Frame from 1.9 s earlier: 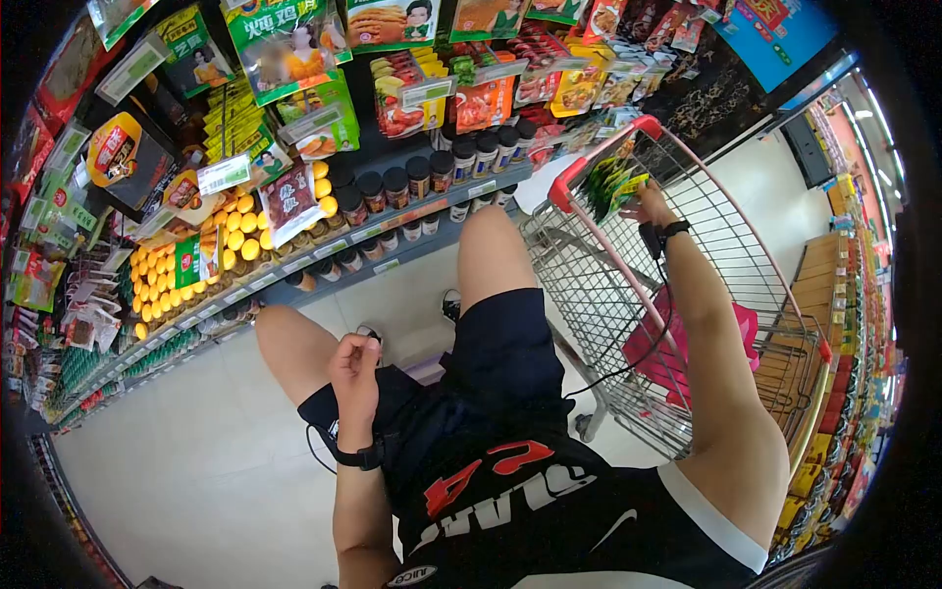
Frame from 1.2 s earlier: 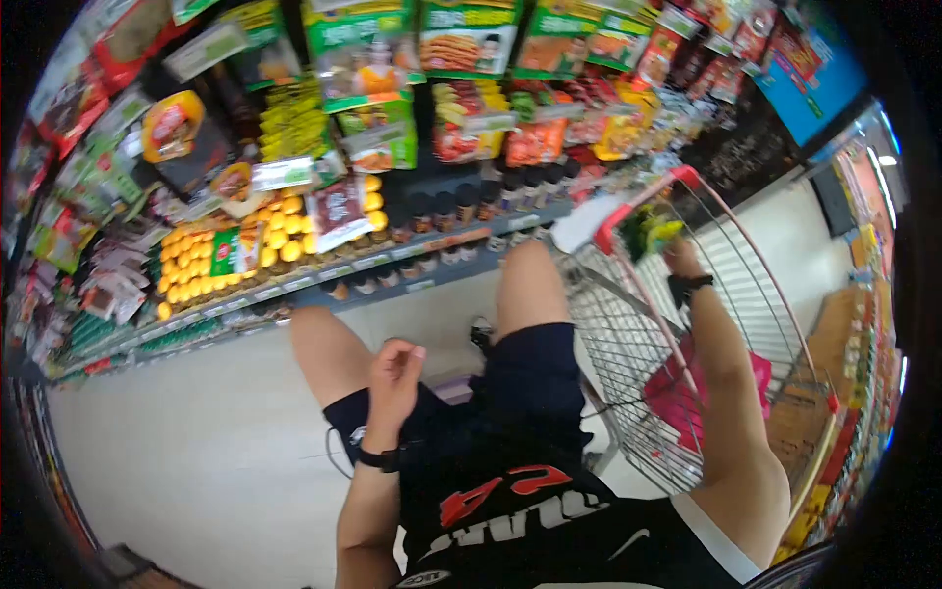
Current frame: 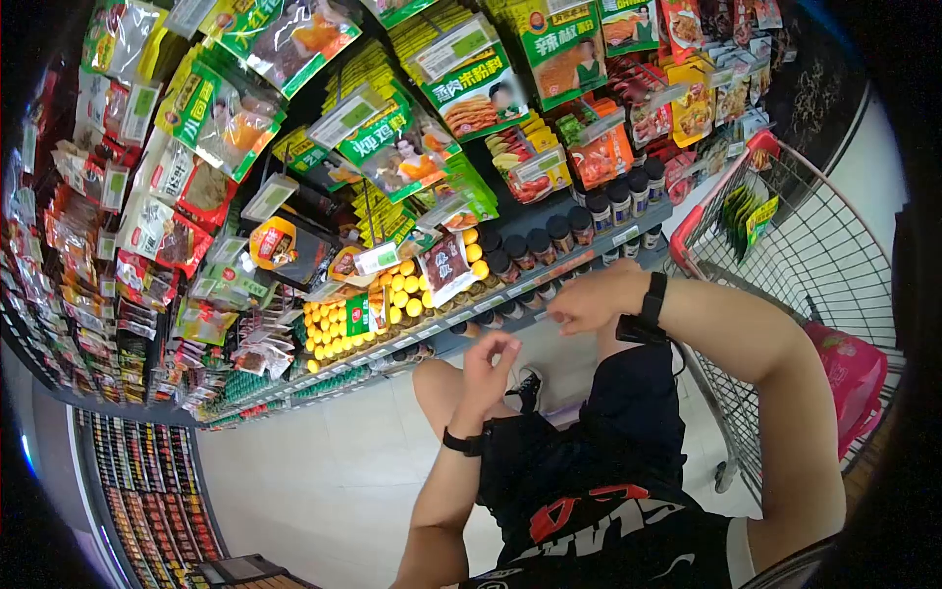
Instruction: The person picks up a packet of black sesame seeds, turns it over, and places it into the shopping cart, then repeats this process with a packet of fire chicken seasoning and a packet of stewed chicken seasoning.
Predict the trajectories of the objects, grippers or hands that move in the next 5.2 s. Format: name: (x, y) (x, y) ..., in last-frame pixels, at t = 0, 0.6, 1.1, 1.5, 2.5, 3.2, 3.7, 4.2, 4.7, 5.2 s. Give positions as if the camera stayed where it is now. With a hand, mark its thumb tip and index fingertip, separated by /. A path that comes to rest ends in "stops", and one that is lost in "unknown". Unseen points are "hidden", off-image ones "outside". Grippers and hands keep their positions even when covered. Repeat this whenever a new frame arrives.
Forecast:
green and yellow black sesame packet: (319, 162) (314, 157) (309, 154) (308, 157) (437, 273) (533, 359) (505, 336) (514, 340) (523, 344) (494, 339)
left hand: (516, 343)/(516, 346) (374, 213)/(366, 206) (348, 164)/(297, 173) (349, 159)/(294, 174) (460, 310)/(440, 293) (549, 381)/(544, 364) (547, 373)/(531, 349) unknown
right hand: (566, 335)/(563, 318) (578, 323)/(566, 302) (574, 323)/(571, 307) (578, 319)/(574, 301) (538, 323)/(533, 327) (554, 356)/(544, 340) (531, 394)/(535, 370) unknown

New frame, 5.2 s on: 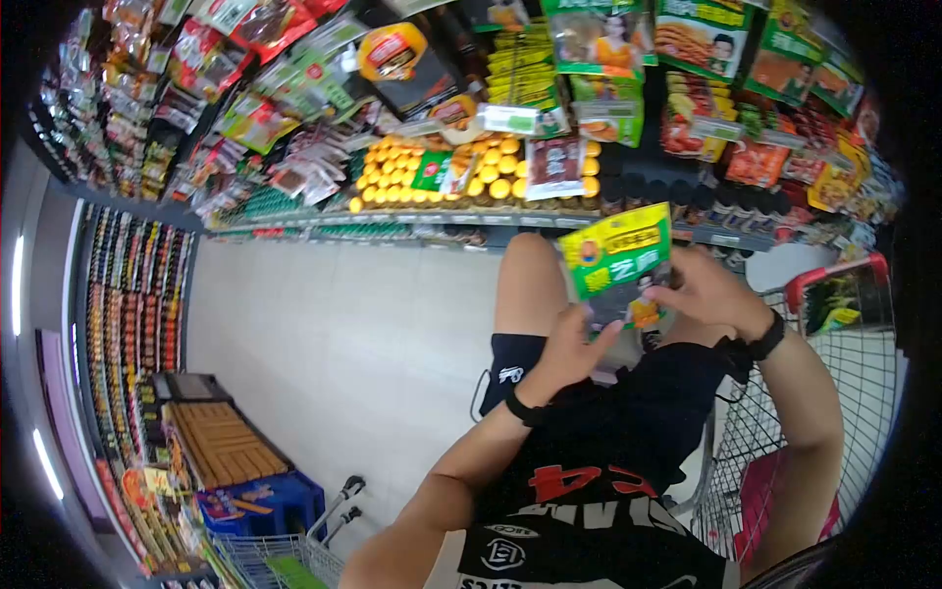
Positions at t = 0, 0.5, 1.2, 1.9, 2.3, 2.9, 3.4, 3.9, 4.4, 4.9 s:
green and yellow black sesame packet: (620, 269) (650, 269) (635, 281) (650, 312) (665, 336) (681, 388) (669, 364) (652, 337) (645, 308) (628, 317)
left hand: (615, 327)/(610, 310) (635, 335)/(625, 315) (635, 325)/(611, 286) (646, 356)/(651, 336) (631, 350)/(650, 318) (633, 408)/(637, 374) (620, 395)/(631, 324) (637, 361)/(643, 344) (624, 362)/(626, 319) (622, 357)/(624, 348)
right hand: (655, 293)/(651, 255) (646, 316)/(652, 288) (665, 306)/(651, 282) (676, 318)/(683, 296) (714, 296)/(653, 302) (695, 393)/(662, 377) (701, 373)/(669, 359) (672, 322)/(663, 318) (656, 281)/(658, 294) (644, 298)/(652, 279)

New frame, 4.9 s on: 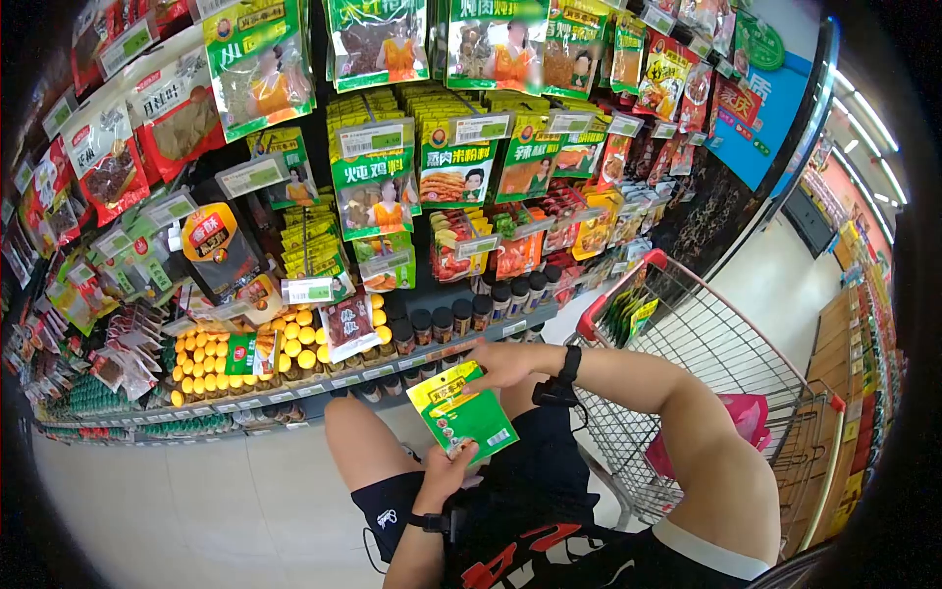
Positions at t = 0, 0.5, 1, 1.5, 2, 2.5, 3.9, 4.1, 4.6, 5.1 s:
green and yellow black sesame packet: (462, 415) (450, 412) (516, 290) (658, 311) (662, 363) (643, 321) stops
left hand: (474, 447)/(472, 441) (461, 436)/(454, 432) (456, 435)/(443, 424) (470, 433)/(463, 425) (482, 439)/(480, 437) (480, 442)/(479, 441) stops
right hand: (467, 393)/(466, 379) (460, 385)/(459, 383) (567, 241)/(559, 250) (680, 288)/(680, 287) (670, 335)/(668, 339) (652, 315)/(653, 308) (646, 315)/(648, 314) (646, 314)/(649, 313) (651, 307)/(645, 322) (649, 315)/(636, 323)

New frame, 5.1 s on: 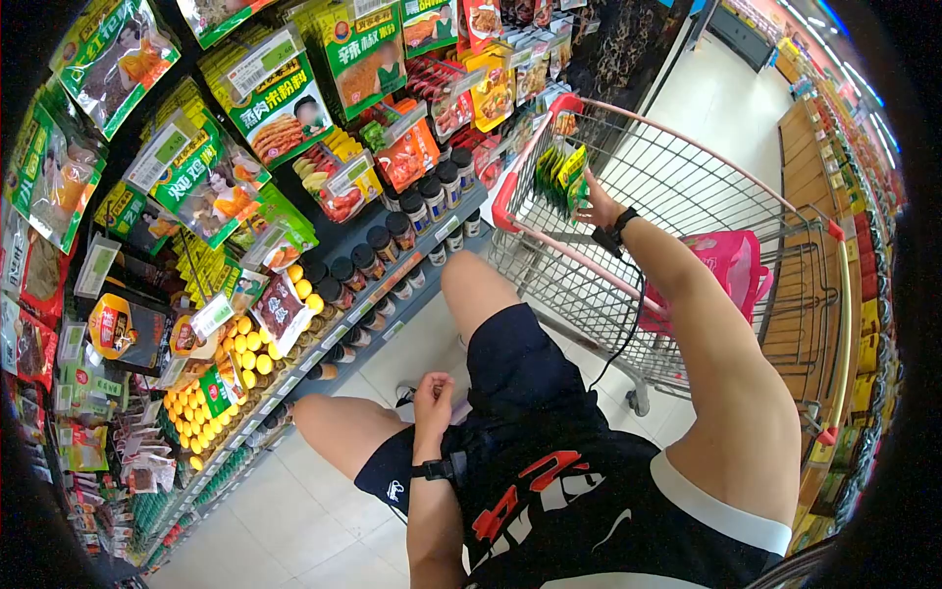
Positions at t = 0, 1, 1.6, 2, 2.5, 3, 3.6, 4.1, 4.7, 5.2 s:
green and yellow chicken seasoning packet: (199, 180) (199, 180) (199, 180) (199, 180) (207, 177) (218, 179) (294, 279) (359, 330) (381, 348) (380, 354)
left hand: (451, 380)/(450, 379) (450, 382)/(449, 381) (404, 370)/(404, 366) (274, 292)/(264, 295) (222, 205)/(206, 211) (223, 210)/(223, 199) (299, 321)/(294, 304) (377, 360)/(370, 350) (402, 377)/(390, 366) (400, 386)/(387, 369)
right hand: (586, 167)/(577, 178) (597, 209)/(598, 204) (403, 375)/(411, 381) (424, 359)/(431, 342) (423, 343)/(425, 332) (424, 349)/(421, 336) (391, 321)/(383, 296) (393, 327)/(397, 321) (406, 340)/(419, 336) (408, 349)/(415, 353)

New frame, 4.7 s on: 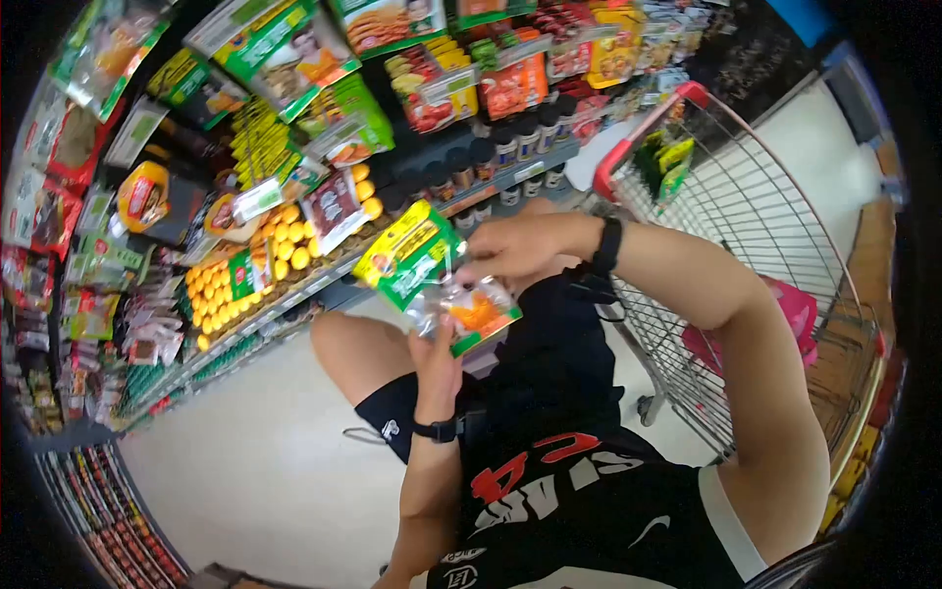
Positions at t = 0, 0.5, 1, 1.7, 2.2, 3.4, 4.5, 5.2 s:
green and yellow chicken seasoning packet: (437, 280) (434, 286) (409, 292) (449, 288) (445, 289) (447, 290) (664, 173) (646, 182)
left hand: (448, 316)/(437, 300) (442, 325)/(433, 301) (442, 318)/(426, 303) (459, 341)/(424, 315) (457, 337)/(438, 322) (443, 317)/(438, 308) (473, 315)/(467, 307) (467, 319)/(460, 311)
right hand: (466, 279)/(480, 278) (466, 290)/(471, 295) (468, 284)/(483, 269) (482, 315)/(463, 301) (450, 275)/(437, 284) (473, 253)/(463, 254) (678, 135)/(677, 142) (645, 179)/(635, 171)

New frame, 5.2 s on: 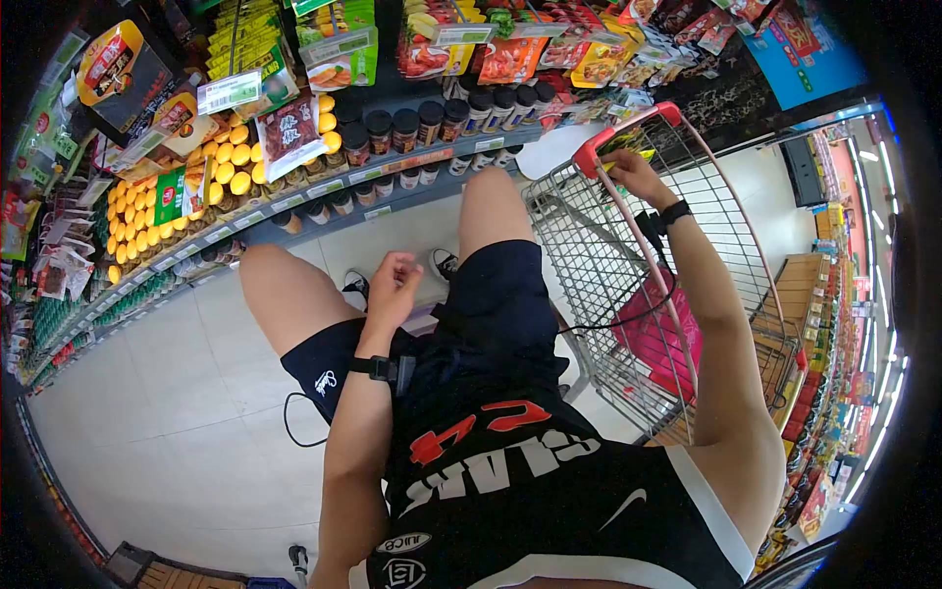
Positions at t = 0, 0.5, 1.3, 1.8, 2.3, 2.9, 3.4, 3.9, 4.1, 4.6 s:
green and yellow chicken seasoning packet: (611, 174) (608, 168) (607, 163) (606, 152) stops
green and yellow chicken seasoning packet: outside outside outside outside outside outside outside outside (397, 16) (421, 174)
left hand: (420, 269)/(412, 261) (424, 269)/(420, 264) (429, 271)/(427, 267) (432, 273)/(430, 270) (391, 235)/(391, 232) (328, 1)/outside outside (363, 20)/(359, 9) (368, 89)/(363, 74) (404, 243)/(396, 223)
right hand: (611, 170)/(602, 162) (609, 173)/(598, 161) (605, 165)/(603, 149) (646, 129)/(648, 119) (455, 130)/(446, 116) (449, 197)/(446, 185) (457, 187)/(459, 178) (457, 190)/(449, 183) (453, 121)/(438, 149) (454, 213)/(437, 204)

